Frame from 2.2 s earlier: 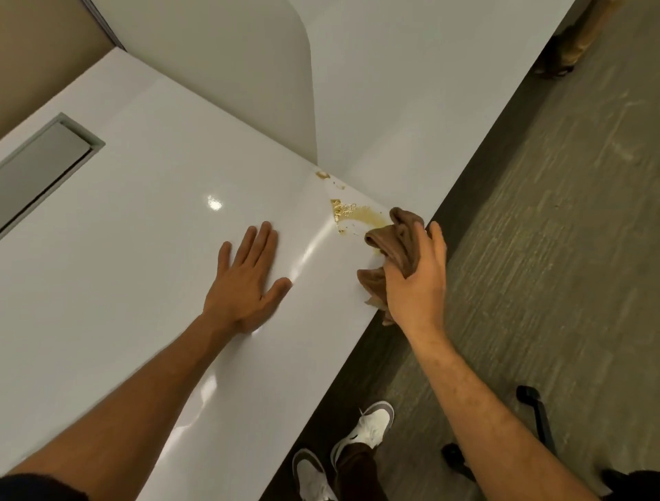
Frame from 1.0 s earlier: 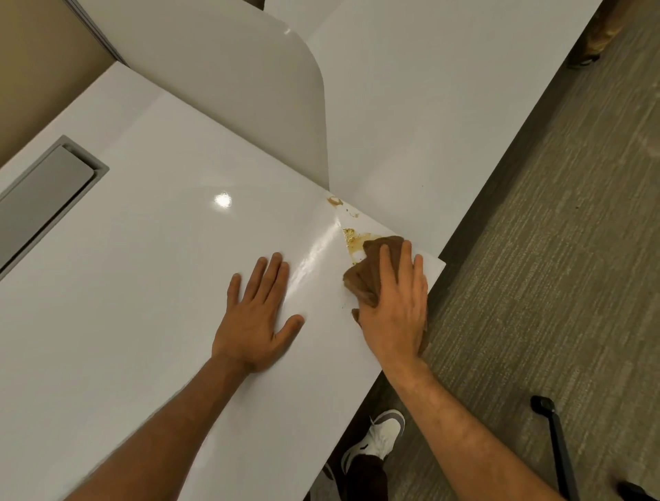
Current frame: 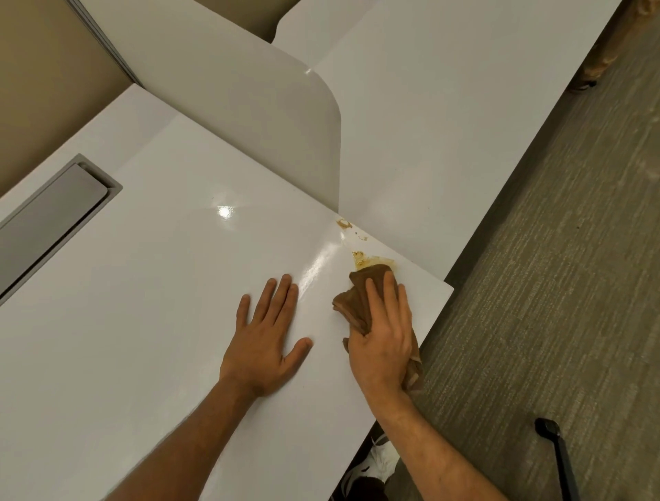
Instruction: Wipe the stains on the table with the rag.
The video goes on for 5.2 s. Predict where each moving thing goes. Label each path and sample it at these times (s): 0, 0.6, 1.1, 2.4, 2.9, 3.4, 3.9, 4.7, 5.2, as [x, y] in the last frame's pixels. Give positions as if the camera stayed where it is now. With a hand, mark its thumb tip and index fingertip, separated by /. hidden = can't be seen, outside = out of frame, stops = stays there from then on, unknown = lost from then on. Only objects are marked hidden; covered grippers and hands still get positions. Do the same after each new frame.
brown cloth rag: [371, 310] [339, 318] [376, 267] [310, 238] [328, 309] [347, 422] [337, 320] [296, 385] [316, 441]
left hand: [308, 334]/[291, 285] [308, 333]/[292, 285] [308, 334]/[291, 284] [309, 333]/[291, 283] [295, 330]/[266, 280] [260, 404]/[241, 345] [224, 427]/[197, 373] [225, 429]/[201, 373] [184, 482]/[176, 417]
right hand: [347, 322]/[372, 285] [328, 299]/[324, 278] [359, 274]/[391, 241] [298, 248]/[306, 203] [323, 329]/[312, 285] [337, 406]/[332, 384] [322, 329]/[341, 276] [296, 401]/[285, 358] [314, 432]/[293, 403]

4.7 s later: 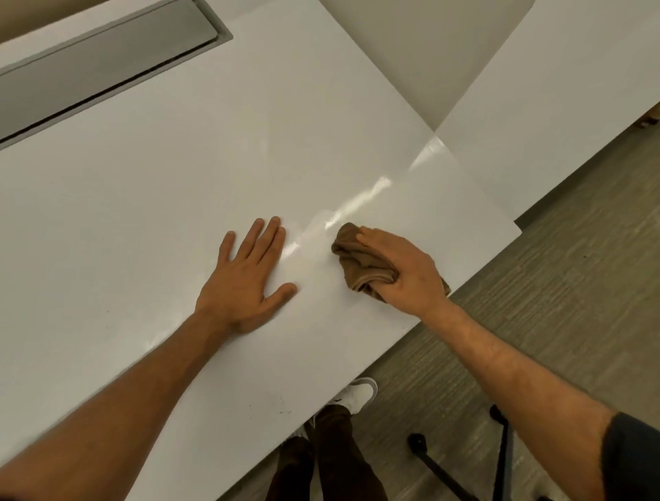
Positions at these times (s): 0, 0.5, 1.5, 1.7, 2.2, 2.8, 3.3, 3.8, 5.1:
brown cloth rag: [367, 262] [387, 304] [378, 359] [395, 320] [293, 390] [463, 370] [441, 353] [431, 319] [365, 405]
left hand: [293, 280]/[280, 227] [260, 303]/[256, 252] [239, 334]/[236, 280] [254, 320]/[251, 270] [251, 314]/[252, 271] [367, 308]/[362, 267] [450, 281]/[455, 244] [456, 279]/[455, 242] [446, 276]/[461, 242]
right hand: [364, 275]/[362, 237] [385, 297]/[379, 264] [381, 363]/[352, 366] [401, 315]/[377, 291] [287, 407]/[251, 391] [462, 359]/[469, 337] [450, 350]/[460, 336] [427, 309]/[456, 299] [353, 401]/[390, 375]

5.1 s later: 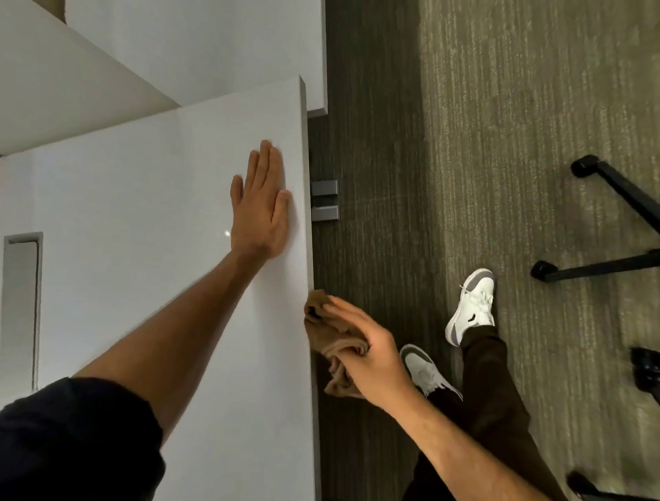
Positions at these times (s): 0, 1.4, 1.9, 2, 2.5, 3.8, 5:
brown cloth rag: [335, 341] [306, 150] [311, 72] [308, 39] [242, 38] [311, 61] [300, 93]
left hand: [283, 187]/[269, 150] [286, 185]/[273, 151] [284, 183]/[272, 154] [278, 173]/[269, 150] [227, 96]/[184, 108] [237, 110]/[193, 120] [230, 114]/[191, 115]
right hand: [331, 346]/[323, 303] [300, 164]/[306, 117] [300, 63]/[296, 27] [294, 31]/[286, 2] [226, 36]/[220, 28] [317, 76]/[285, 69] [310, 127]/[282, 97]

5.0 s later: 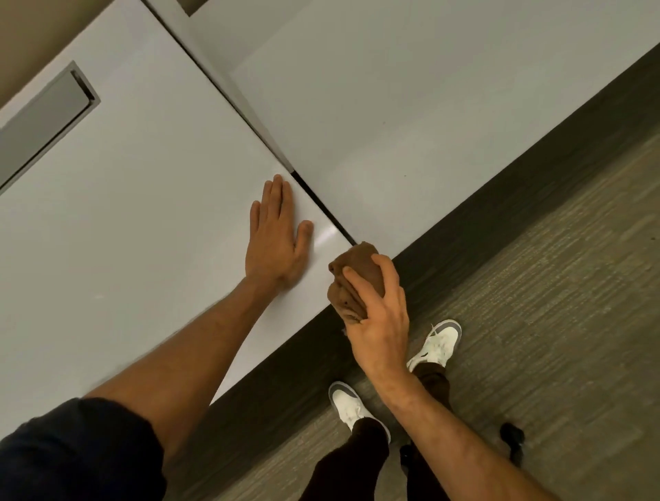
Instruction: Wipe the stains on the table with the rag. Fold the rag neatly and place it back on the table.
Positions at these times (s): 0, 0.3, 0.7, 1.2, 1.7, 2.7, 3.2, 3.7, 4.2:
brown cloth rag: [357, 281] [321, 325] [255, 381] [248, 265] [102, 270] [216, 388] outside outside outside
left hand: [305, 220]/[280, 183] [278, 284]/[266, 243] [156, 368]/[139, 326] [131, 370]/[97, 342] [126, 371]/[83, 346] [126, 421]/[108, 378] outside outside outside
right hand: [336, 309]/[341, 273] [292, 330]/[324, 302] [246, 372]/[253, 343] [225, 273]/[242, 229] [99, 299]/[72, 267] [200, 368]/[176, 349] outside outside outside

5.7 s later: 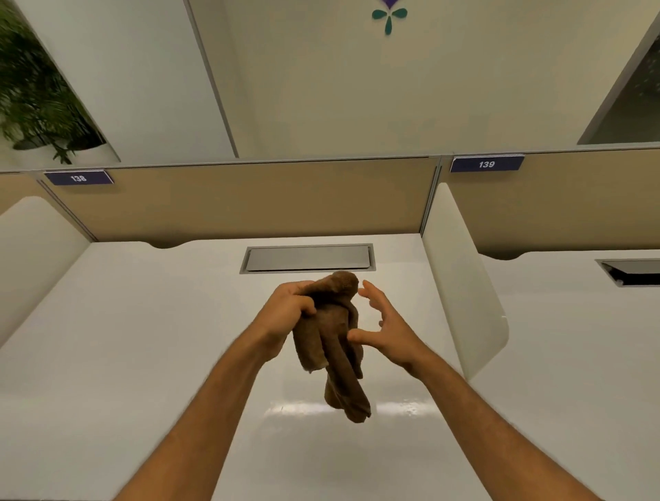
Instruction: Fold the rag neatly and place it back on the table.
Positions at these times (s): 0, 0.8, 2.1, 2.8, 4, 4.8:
brown cloth rag: [332, 336] [332, 312] [353, 356] [333, 336] [381, 314] [403, 312]
left hand: [310, 310]/[332, 294] [296, 310]/[321, 321] [305, 342]/[308, 336] [316, 305]/[329, 320] [349, 317]/[359, 293] [375, 312]/[375, 301]
right hand: [340, 328]/[355, 282] [338, 263]/[324, 263] [391, 344]/[390, 341] [325, 324]/[343, 316] [407, 309]/[410, 307] [426, 324]/[430, 314]

